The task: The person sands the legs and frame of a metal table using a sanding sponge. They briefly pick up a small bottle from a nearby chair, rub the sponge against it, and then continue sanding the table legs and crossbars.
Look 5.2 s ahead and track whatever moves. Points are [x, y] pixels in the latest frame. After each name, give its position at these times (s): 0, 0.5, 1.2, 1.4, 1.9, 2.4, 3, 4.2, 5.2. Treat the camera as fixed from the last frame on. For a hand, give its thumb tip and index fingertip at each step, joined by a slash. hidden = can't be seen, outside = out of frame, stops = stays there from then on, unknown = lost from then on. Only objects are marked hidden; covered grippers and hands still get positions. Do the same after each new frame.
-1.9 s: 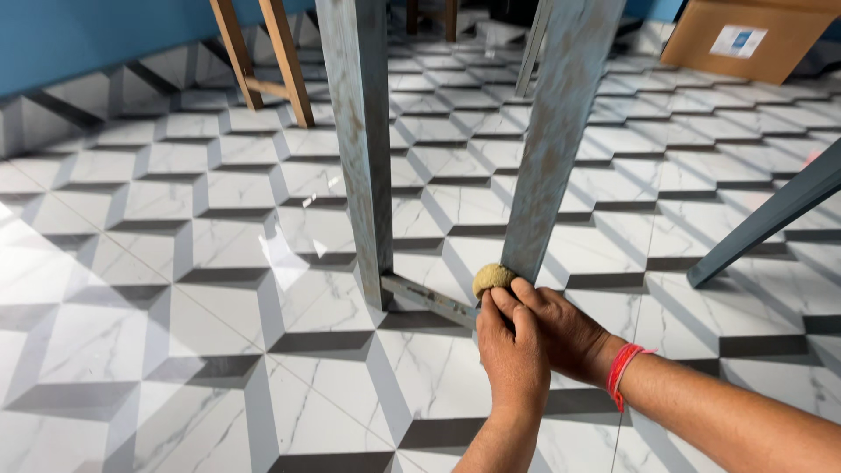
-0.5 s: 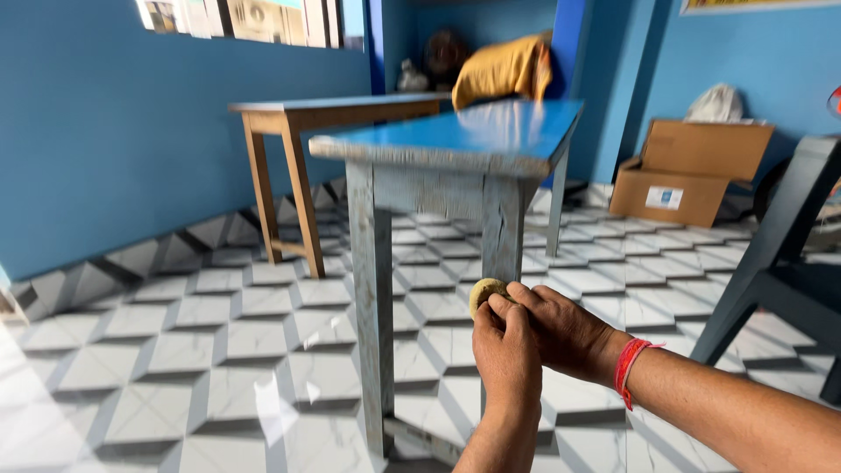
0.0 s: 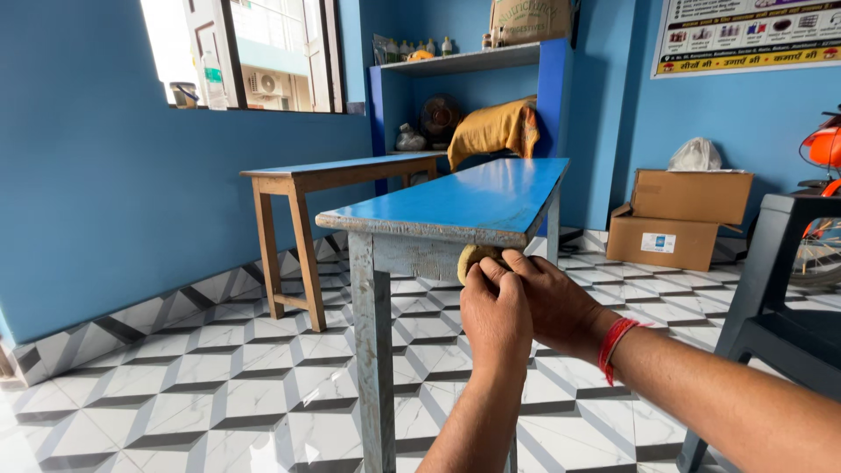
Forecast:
yellow sanding sponge: [477, 263] [479, 383] outside outside [479, 392] [450, 256] [387, 248] [280, 254] [284, 281]
left hand: [504, 272]/[504, 272] [498, 403]/[485, 389] outside outside [501, 399]/[496, 396] [493, 292]/[450, 265] [400, 330]/[375, 294] [318, 291]/[290, 263] [329, 319]/[308, 309]
right hand: [506, 299]/[484, 273] [496, 420]/[477, 403] outside outside [506, 423]/[489, 408] [475, 299]/[456, 263] [411, 273]/[396, 254] [306, 271]/[288, 258] [301, 301]/[292, 287]

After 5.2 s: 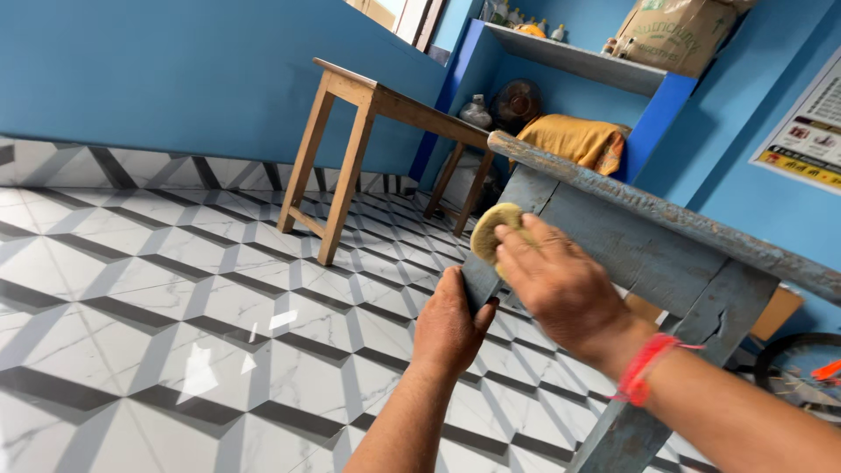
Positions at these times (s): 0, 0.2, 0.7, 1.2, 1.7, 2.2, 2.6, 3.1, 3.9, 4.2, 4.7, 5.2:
yellow sanding sponge: [498, 234] [486, 263] [489, 281] [431, 345] [388, 436] [420, 465] [431, 462] outside outside [395, 468] [384, 464] outside
left hand: [495, 303]/[467, 277] [501, 305]/[473, 270] [492, 338]/[464, 311] [440, 402]/[417, 375] [398, 468]/[379, 441] outside/[393, 446] [408, 470]/[407, 455] outside outside outside outside outside
right hand: [512, 271]/[506, 247] [500, 287]/[489, 262] [512, 315]/[495, 292] [453, 381]/[438, 358] outside/[399, 463] outside outside outside outside outside/[401, 470] outside/[390, 467] outside

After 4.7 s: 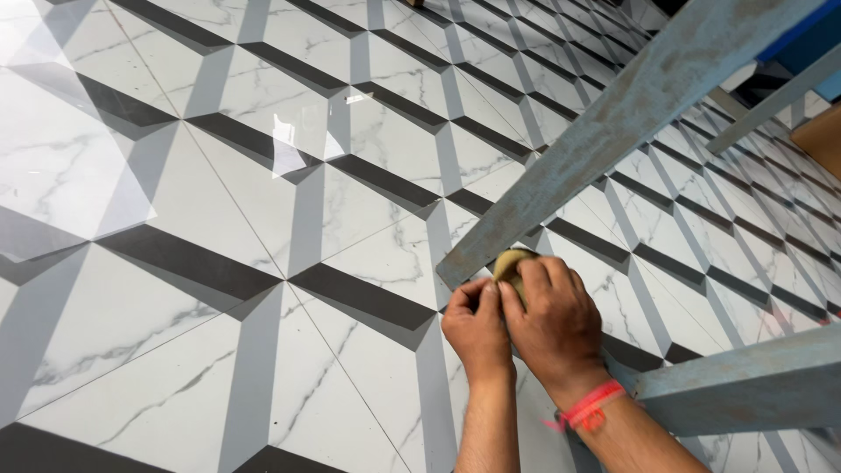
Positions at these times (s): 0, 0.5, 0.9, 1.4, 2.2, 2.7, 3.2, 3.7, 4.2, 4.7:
yellow sanding sponge: [514, 268] [511, 282] [486, 263] [480, 266] [566, 351] [552, 346] [481, 279] [565, 364] [468, 261] [576, 367]
left hand: [492, 284]/[494, 283] [510, 314]/[515, 317] [473, 285]/[476, 276] [479, 296]/[467, 272] [572, 387]/[549, 364] [558, 376]/[532, 354] [494, 311]/[470, 289] [580, 384]/[548, 367] [487, 290]/[460, 273] [611, 391]/[569, 378]
right hand: [505, 288]/[523, 273] [520, 330]/[502, 298] [500, 308]/[479, 277] [503, 312]/[475, 281] [592, 412]/[562, 376] [573, 403]/[545, 369] [501, 329]/[472, 296] [586, 419]/[554, 389] [488, 299]/[463, 275] [595, 428]/[570, 396]

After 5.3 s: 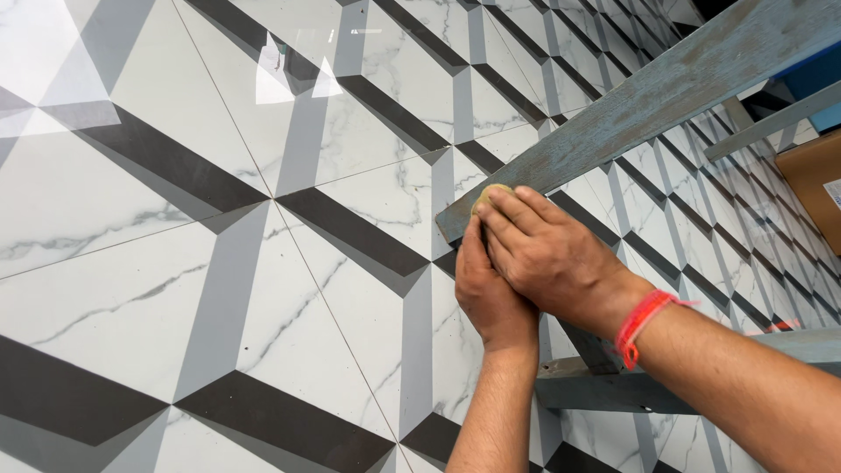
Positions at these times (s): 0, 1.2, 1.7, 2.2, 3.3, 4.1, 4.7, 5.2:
yellow sanding sponge: [494, 202] [507, 230] [569, 344] [494, 211] [502, 219] [584, 267] [569, 220] [541, 208]
left hand: [514, 238]/[483, 216] [529, 271]/[498, 246] [606, 375]/[556, 350] [519, 242]/[486, 220] [530, 252]/[497, 230] [556, 273]/[545, 256] [548, 222]/[543, 219] [535, 214]/[531, 214]
right hand: [506, 245]/[484, 212] [525, 277]/[501, 247] [592, 405]/[564, 366] [508, 247]/[487, 221] [519, 262]/[498, 234] [592, 291]/[594, 273] [572, 243]/[574, 227] [544, 226]/[546, 209]

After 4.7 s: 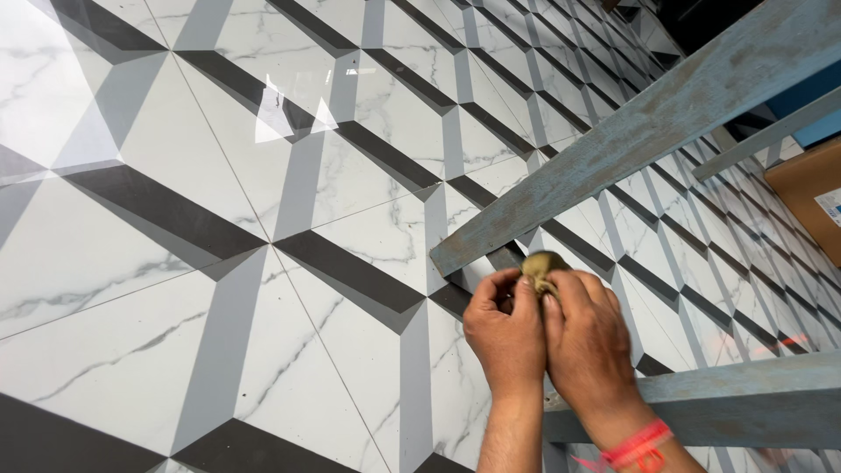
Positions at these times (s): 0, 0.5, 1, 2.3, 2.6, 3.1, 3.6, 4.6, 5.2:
yellow sanding sponge: [543, 272] [513, 264] [590, 367] [593, 365] [509, 285] [571, 359] [513, 291] [532, 274] [555, 303]
left hand: [521, 275]/[518, 269] [506, 271]/[503, 268] [574, 382]/[564, 374] [579, 401]/[572, 382] [502, 298]/[495, 297] [559, 393]/[551, 377] [503, 301]/[493, 312] [519, 303]/[507, 297] [527, 309]/[513, 300]
right hand: [546, 296]/[549, 278] [516, 282]/[517, 263] [601, 411]/[592, 381] [599, 413]/[598, 398] [508, 314]/[515, 302] [567, 398]/[564, 365] [502, 322]/[512, 304] [529, 257]/[513, 250] [550, 297]/[536, 302]

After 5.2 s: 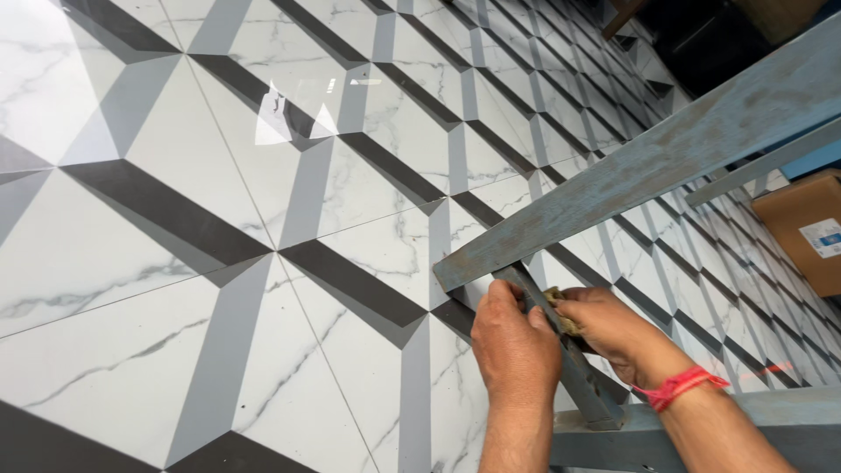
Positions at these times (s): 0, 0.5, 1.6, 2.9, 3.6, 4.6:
yellow sanding sponge: [560, 311] [554, 295] [577, 348] [570, 337] [577, 344] [501, 321]
left hand: [537, 313]/[523, 304] [527, 313]/[518, 298] [528, 344]/[525, 330] [525, 328]/[515, 317] [490, 309]/[497, 305] [496, 314]/[501, 307]
right hand: [555, 305]/[541, 310] [547, 283]/[533, 284] [584, 349]/[579, 360] [563, 328]/[556, 343] [580, 340]/[577, 347] [551, 301]/[561, 286]

